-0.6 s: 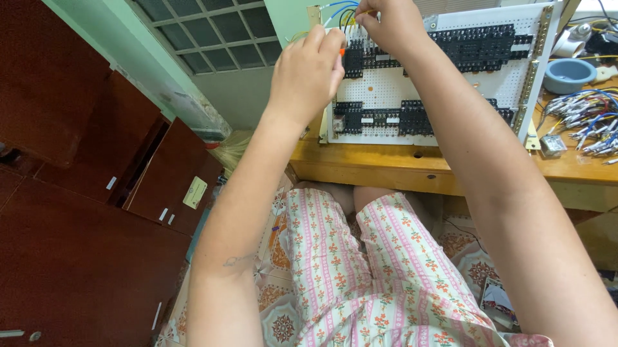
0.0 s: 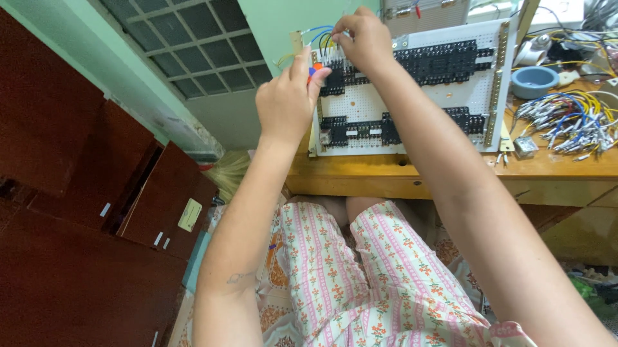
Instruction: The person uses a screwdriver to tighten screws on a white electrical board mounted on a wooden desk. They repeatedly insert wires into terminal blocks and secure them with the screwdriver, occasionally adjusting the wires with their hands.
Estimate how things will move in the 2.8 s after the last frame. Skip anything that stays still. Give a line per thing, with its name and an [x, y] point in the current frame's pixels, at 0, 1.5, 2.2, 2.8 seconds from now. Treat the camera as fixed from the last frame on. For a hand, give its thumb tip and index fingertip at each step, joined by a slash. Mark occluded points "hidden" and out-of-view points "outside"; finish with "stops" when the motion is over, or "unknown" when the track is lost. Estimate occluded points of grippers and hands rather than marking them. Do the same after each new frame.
orange and blue screwdriver: [317, 68] [305, 230] [304, 231] [303, 158]
yellow jumper wire: [345, 12] [361, 16] stops
left hand: [328, 72]/[307, 49] [288, 238]/[292, 231] [286, 239]/[291, 233] [290, 170]/[283, 159]
right hand: [335, 33]/[335, 34] [586, 86]/[584, 90] [460, 51]/[461, 42] [361, 44]/[366, 49]

